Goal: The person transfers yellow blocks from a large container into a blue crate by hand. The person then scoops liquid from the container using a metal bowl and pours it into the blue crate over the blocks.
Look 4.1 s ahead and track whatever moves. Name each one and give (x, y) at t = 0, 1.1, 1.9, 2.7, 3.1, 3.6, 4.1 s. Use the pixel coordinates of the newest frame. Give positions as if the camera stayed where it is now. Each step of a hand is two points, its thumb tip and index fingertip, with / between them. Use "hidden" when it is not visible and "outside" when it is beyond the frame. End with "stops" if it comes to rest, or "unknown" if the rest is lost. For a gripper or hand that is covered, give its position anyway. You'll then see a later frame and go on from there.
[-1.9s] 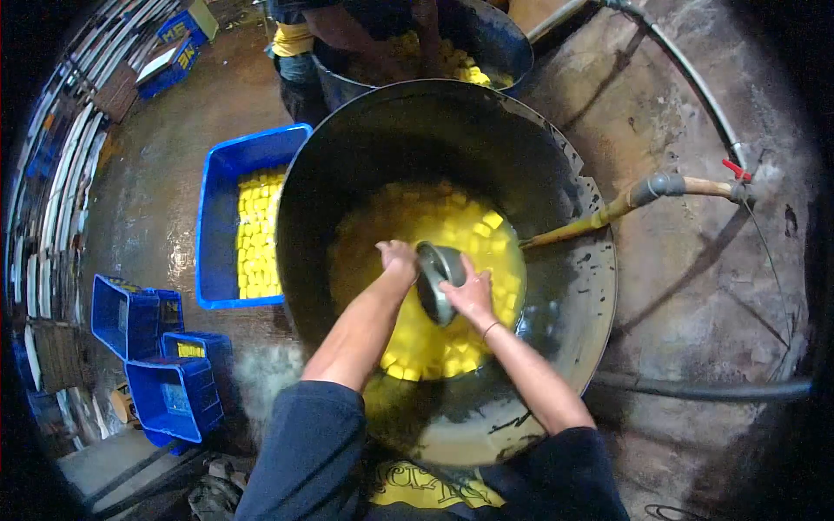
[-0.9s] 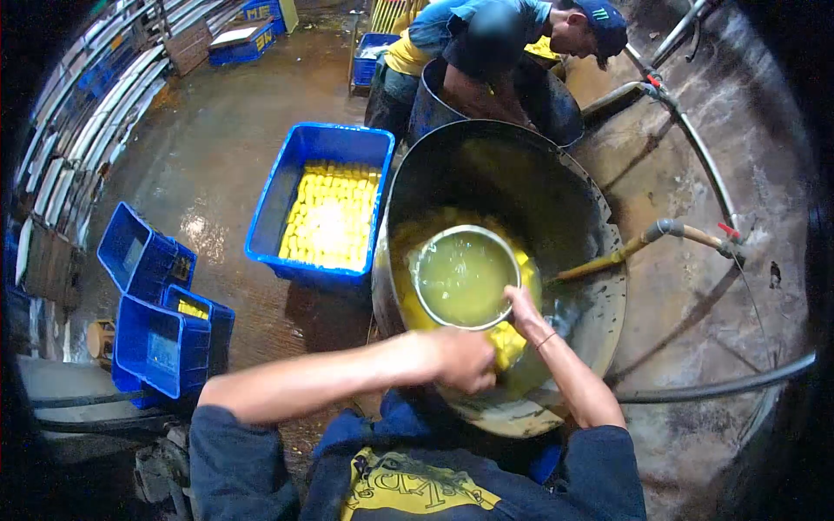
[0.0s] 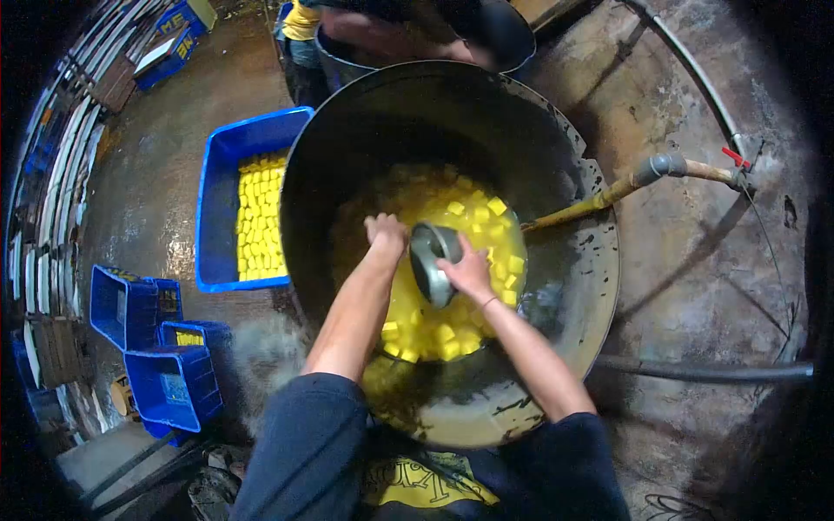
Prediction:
metal bowl: (435, 263) (423, 248) (445, 260) (425, 266) (429, 266) (251, 338) outside
left hand: (399, 244)/(399, 235) (442, 377)/(437, 344) (421, 285)/(422, 265) (388, 285)/(390, 271) (415, 252)/(408, 244) (397, 479)/(400, 446) (394, 469)/(392, 453)
right hand: (437, 265)/(463, 232) (464, 255)/(461, 256) (452, 270)/(480, 223) (444, 266)/(459, 248) (456, 266)/(453, 264) (299, 398)/(297, 316) outside

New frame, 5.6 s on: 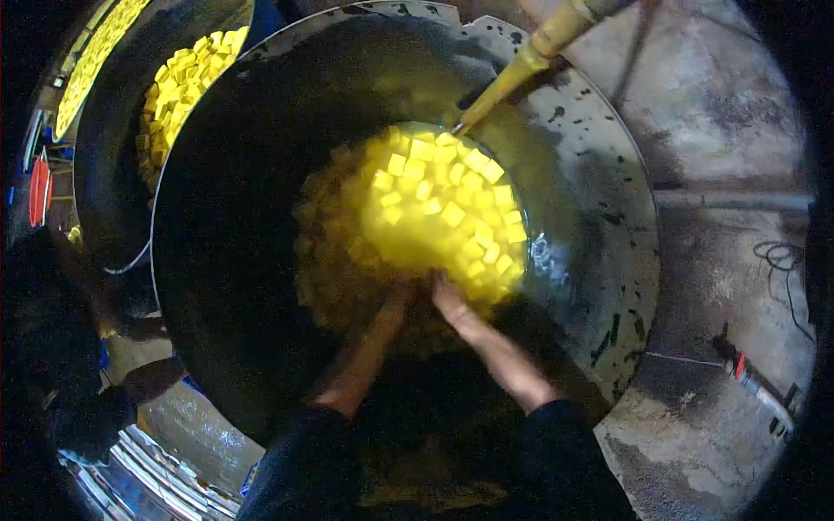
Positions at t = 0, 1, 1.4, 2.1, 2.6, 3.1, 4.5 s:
handful of yellow blocks: hidden (414, 203) (407, 214) (86, 337) (252, 462) hidden hidden
left hand: (400, 304)/(405, 291) (409, 208)/(407, 192) (390, 206)/(402, 201) (56, 342)/(42, 276) (237, 438)/(235, 415) (287, 385)/(302, 383) (394, 296)/(396, 287)
right hand: (435, 289)/(431, 272) (427, 202)/(428, 196) (396, 216)/(406, 195) (365, 318)/(366, 308) (258, 487)/(221, 460) (303, 400)/(303, 384) (445, 269)/(440, 262)

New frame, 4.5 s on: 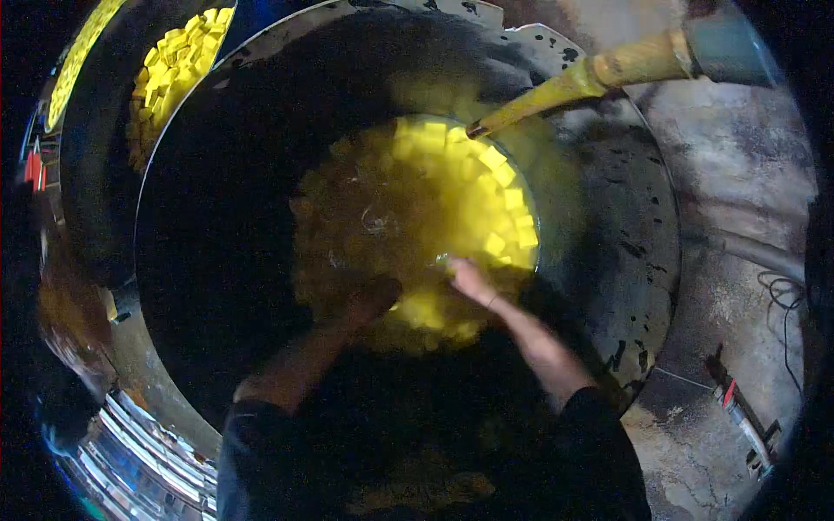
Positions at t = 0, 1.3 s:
left hand: (396, 294)/(398, 285) (397, 220)/(412, 214)
right hand: (450, 270)/(445, 262) (410, 242)/(420, 217)

